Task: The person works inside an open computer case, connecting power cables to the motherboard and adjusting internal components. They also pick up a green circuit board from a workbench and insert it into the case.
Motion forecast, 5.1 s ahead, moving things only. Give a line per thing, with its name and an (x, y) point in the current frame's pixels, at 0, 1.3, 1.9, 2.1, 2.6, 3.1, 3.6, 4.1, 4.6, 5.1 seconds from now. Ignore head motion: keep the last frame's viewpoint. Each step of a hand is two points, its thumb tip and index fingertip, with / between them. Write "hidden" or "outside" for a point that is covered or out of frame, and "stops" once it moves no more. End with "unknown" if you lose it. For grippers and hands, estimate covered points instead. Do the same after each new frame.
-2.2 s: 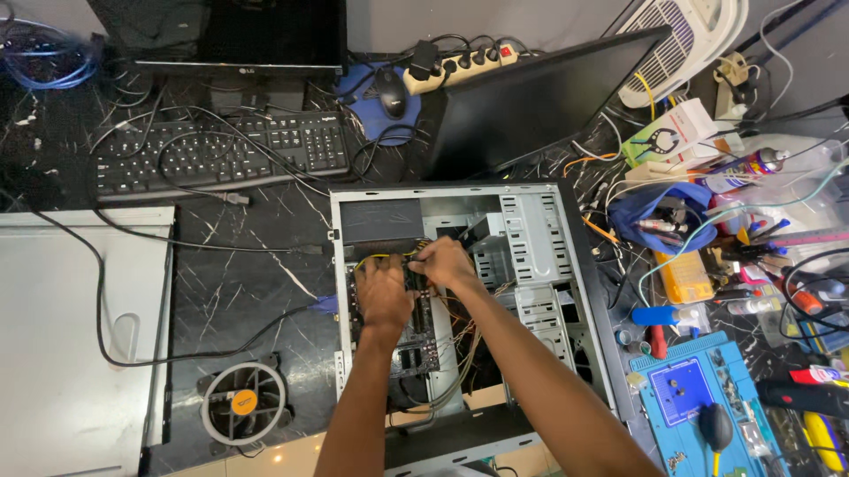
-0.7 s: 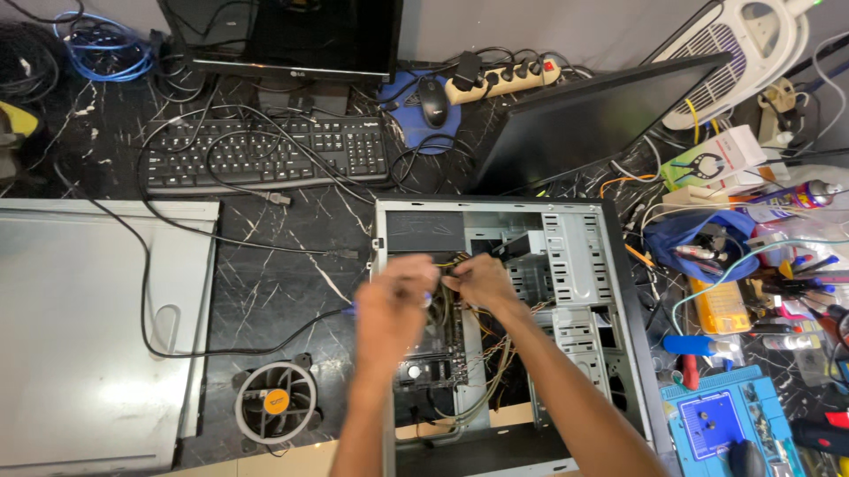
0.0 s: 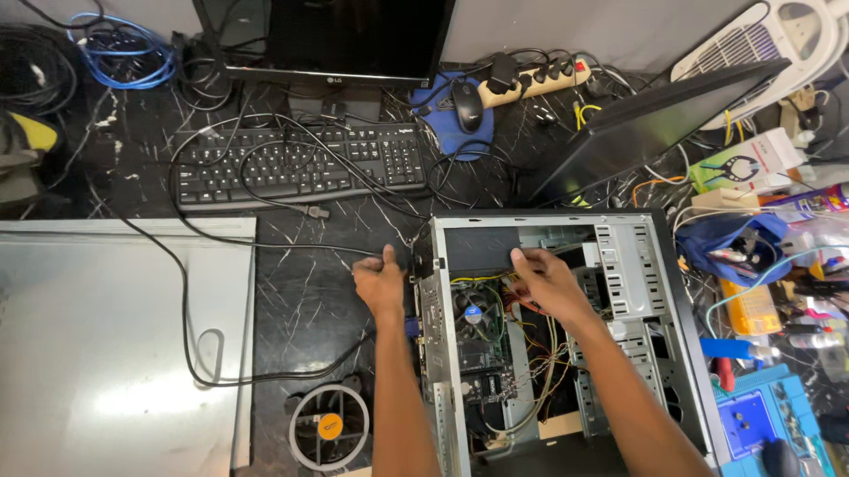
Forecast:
black power cord: (272, 246) (275, 254) (300, 263) stops
left hand: (391, 249)/(380, 263) (407, 253)/(399, 269) (471, 270)/(429, 267) (483, 281)/(438, 264) (459, 315)/(445, 271) (454, 318)/(437, 268) (458, 301)/(437, 275) (462, 308)/(441, 281) stops
right hand: (512, 249)/(519, 256) (491, 249)/(503, 238) (645, 245)/(666, 230) (679, 246)/(677, 240) (687, 239)/(649, 251) (686, 246)/(658, 258) (652, 254)/(671, 234) stops

